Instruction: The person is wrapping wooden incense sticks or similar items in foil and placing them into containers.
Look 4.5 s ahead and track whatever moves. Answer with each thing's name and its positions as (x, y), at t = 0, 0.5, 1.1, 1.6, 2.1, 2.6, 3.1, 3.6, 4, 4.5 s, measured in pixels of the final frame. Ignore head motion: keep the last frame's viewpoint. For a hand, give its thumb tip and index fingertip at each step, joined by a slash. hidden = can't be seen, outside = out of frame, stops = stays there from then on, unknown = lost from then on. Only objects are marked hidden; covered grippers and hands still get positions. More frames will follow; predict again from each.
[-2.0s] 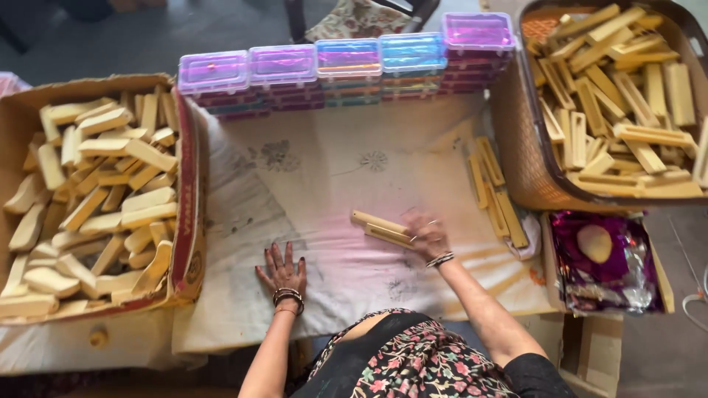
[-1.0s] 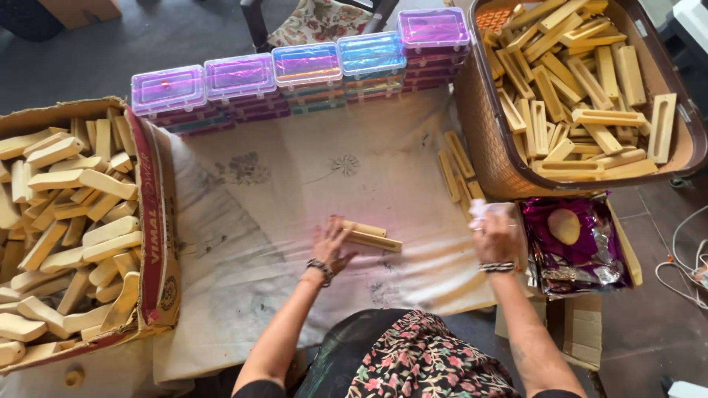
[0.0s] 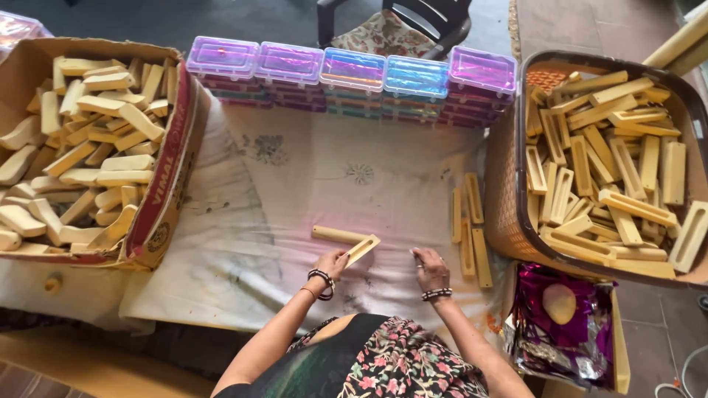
grooved wooden case half: (357, 253) (384, 231) (393, 220) (385, 203) (381, 198) (389, 216) (390, 222) (339, 184) stops
grooved wooden case half: (341, 235) (341, 235) (341, 235) (341, 235) (341, 235) (341, 235) (341, 235) (341, 235) (348, 225) (390, 226)
small pale pink cloth: (417, 258) (401, 208) (410, 187) (400, 206) (407, 199) (429, 183) (411, 198) (413, 229) (403, 223) (408, 198)
left hand: (348, 255)/(347, 253) (371, 233)/(378, 235) (380, 228)/(379, 222) (373, 215)/(375, 219) (374, 220)/(376, 216) (377, 238)/(377, 226) (377, 233)/(381, 235) (335, 219)/(325, 207) (349, 244)/(341, 235) (377, 238)/(379, 246)
right hand: (416, 255)/(415, 249) (409, 208)/(406, 205) (422, 183)/(408, 188) (420, 200)/(409, 193) (422, 190)/(409, 193) (431, 181)/(422, 184) (420, 201)/(416, 200) (408, 240)/(406, 225) (405, 228)/(402, 216) (420, 207)/(413, 204)

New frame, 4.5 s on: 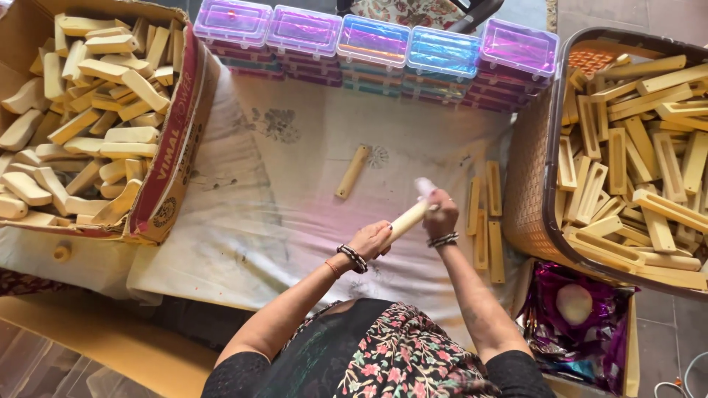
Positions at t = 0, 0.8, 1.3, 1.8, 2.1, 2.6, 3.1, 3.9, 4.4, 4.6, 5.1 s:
grooved wooden case half: (353, 171) (353, 171) (353, 171) (353, 171) (354, 166) (360, 177) (375, 187) (405, 208) (412, 203) (400, 187) (396, 216)
grooved wooden case half: (406, 221) (397, 213) (409, 207) (406, 214) (378, 206) stops
small pale pink cloth: (426, 190) (416, 195) (438, 192) (451, 194) (445, 201) (441, 200) (389, 213) (455, 177) (437, 181) (414, 206) (440, 188)
left hand: (390, 230)/(392, 238) (389, 225)/(393, 222) (393, 220)/(400, 219) (395, 228)/(395, 219) (352, 183)/(349, 183) (350, 193)/(346, 180) (396, 224)/(399, 229) (399, 223)/(398, 216) (398, 217)/(402, 220) (394, 204)/(390, 192) (388, 221)/(391, 223)
right hand: (437, 198)/(430, 195) (417, 206)/(420, 195) (449, 187)/(430, 192) (445, 188)/(441, 190) (438, 202)/(439, 210) (435, 201)/(437, 208) (404, 206)/(402, 205) (451, 182)/(447, 180) (445, 189)/(434, 193) (426, 196)/(407, 196) (431, 197)/(435, 190)

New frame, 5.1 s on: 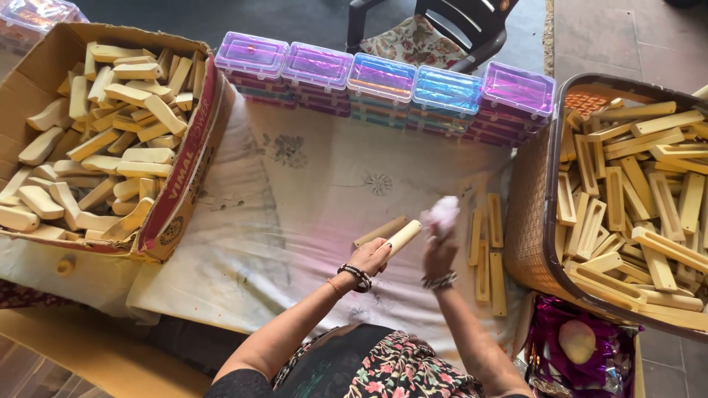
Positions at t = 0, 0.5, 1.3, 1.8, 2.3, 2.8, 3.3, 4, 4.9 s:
grooved wooden case half: (398, 240) (416, 240) (404, 248) (403, 236) (360, 219) (355, 223) stops
grooved wooden case half: (379, 232) (379, 232) (379, 232) (379, 232) (379, 232) (384, 237) (417, 248) (417, 245) (407, 224)
small pale pink cloth: (442, 216) (448, 215) (418, 233) (441, 219) (433, 234) (433, 236) (389, 249) (433, 215) (419, 248)
left hand: (390, 245)/(393, 247) (400, 248)/(406, 254) (398, 251)/(400, 258) (389, 245)/(396, 244) (349, 225)/(342, 216) (368, 252)/(365, 236) (401, 257)/(399, 263) (408, 262)/(408, 244) (398, 248)/(399, 235)
right hand: (433, 223)/(437, 217) (452, 223)/(438, 227) (423, 243)/(419, 232) (442, 223)/(444, 223) (422, 260)/(424, 242) (434, 255)/(429, 244) (400, 248)/(389, 243) (436, 216)/(429, 220) (436, 230)/(417, 232)

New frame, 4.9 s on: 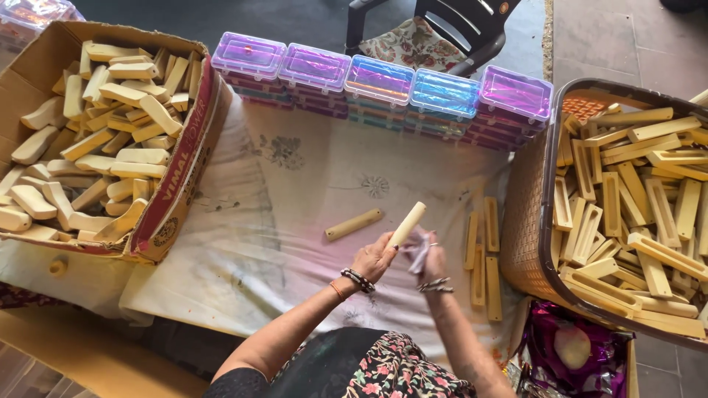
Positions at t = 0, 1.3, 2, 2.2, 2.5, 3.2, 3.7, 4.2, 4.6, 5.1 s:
grooved wooden case half: (353, 224) (353, 224) (353, 224) (354, 226) (355, 226) (400, 257) (384, 240) (386, 255) (384, 257) (349, 212)
grooved wooden case half: (406, 226) (388, 245) (368, 239) stops
small pale pink cloth: (417, 250) (403, 224) (433, 261) (425, 261) (411, 260) (375, 258) (394, 264) (431, 234) (355, 247) (421, 276)
left hand: (397, 249)/(397, 236) (375, 239)/(377, 240) (352, 246)/(348, 241) (341, 241)/(332, 227) (342, 238)/(334, 228) (381, 261)/(381, 270) (368, 257)/(368, 247) (364, 265)/(371, 256) (360, 257)/(363, 264) (339, 218)/(341, 215)
right hand: (435, 232)/(416, 234) (405, 234)/(409, 226) (414, 270)/(422, 251) (413, 274)/(420, 253) (414, 272)/(421, 252) (385, 254)/(384, 250) (412, 247)/(395, 249) (436, 228)/(437, 230) (357, 248)/(359, 246) (412, 289)/(426, 270)

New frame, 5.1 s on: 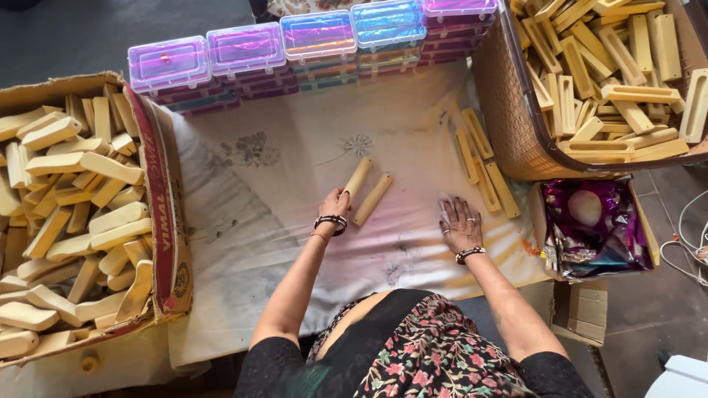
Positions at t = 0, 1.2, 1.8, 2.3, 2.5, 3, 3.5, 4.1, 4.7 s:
grooved wooden case half: (355, 181) (374, 190) (374, 190) (374, 190) (374, 190) (374, 190) (374, 190) (374, 190) (378, 207)
grooved wooden case half: (373, 199) (384, 213) (389, 217) (412, 225) (408, 204) (423, 215) (413, 225) (369, 185) (376, 202)
small pale pink cloth: (445, 208) (421, 208) (420, 210) (425, 205) (436, 206) (455, 179) (431, 208) (449, 204) (455, 214)
left hand: (347, 192)/(346, 188) (373, 228)/(368, 218) (382, 234)/(375, 219) (409, 230)/(410, 234) (404, 220)/(406, 224) (414, 234)/(413, 224) (402, 234)/(407, 237) (359, 193)/(354, 190) (366, 215)/(365, 203)
right hand: (442, 223)/(447, 200) (423, 207)/(423, 198) (420, 206)/(419, 199) (429, 201)/(426, 202) (452, 189)/(432, 197) (461, 169)/(455, 172) (431, 203)/(428, 205) (440, 218)/(445, 196) (392, 214)/(389, 190)

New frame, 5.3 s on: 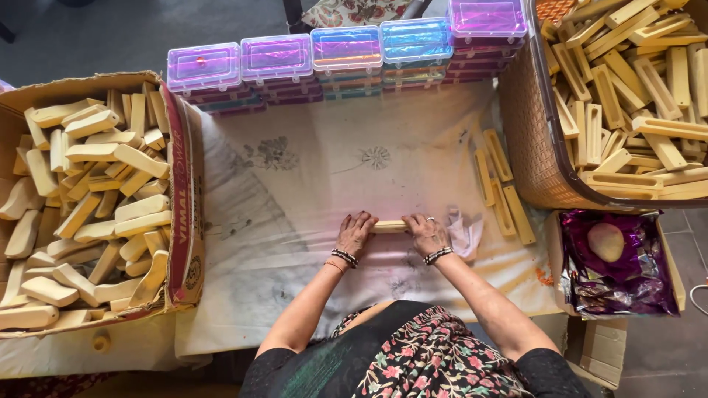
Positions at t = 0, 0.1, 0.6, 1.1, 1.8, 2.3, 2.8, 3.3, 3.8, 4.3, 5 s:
grooved wooden case half: (389, 230) (389, 227) (390, 228) (389, 228) (369, 204) (367, 210) (361, 211) (375, 204) stops
grooved wooden case half: (389, 224) (389, 221) (390, 224) (389, 222) (367, 200) (364, 205) (355, 205) (419, 195) stops
smooth beige stone: (605, 242) (605, 242) (605, 242) (605, 242) (605, 242) (605, 242) (605, 242) (602, 228) (597, 227) (605, 233) (610, 231)
magenta foil sheet: (607, 252) (607, 252) (607, 252) (607, 252) (607, 252) (607, 252) (607, 252) (607, 252) (610, 250) (581, 245) (589, 239)
left hand: (373, 234)/(376, 219) (374, 233)/(377, 217) (376, 231)/(377, 217) (371, 231)/(371, 219) (353, 207)/(350, 201) (336, 212)/(328, 200) (329, 208)/(317, 201) (474, 203)/(473, 189) (584, 239)/(584, 237) (560, 241)/(560, 237) (550, 215)/(546, 210)
right hand: (412, 227)/(405, 215) (409, 227)/(403, 216) (405, 229)/(403, 216) (407, 232)/(411, 211) (449, 243)/(454, 219) (451, 244)/(456, 223) (487, 236)/(490, 223) (589, 234)/(606, 217) (583, 237)/(607, 213) (600, 235)/(618, 219) (601, 236)/(621, 220)

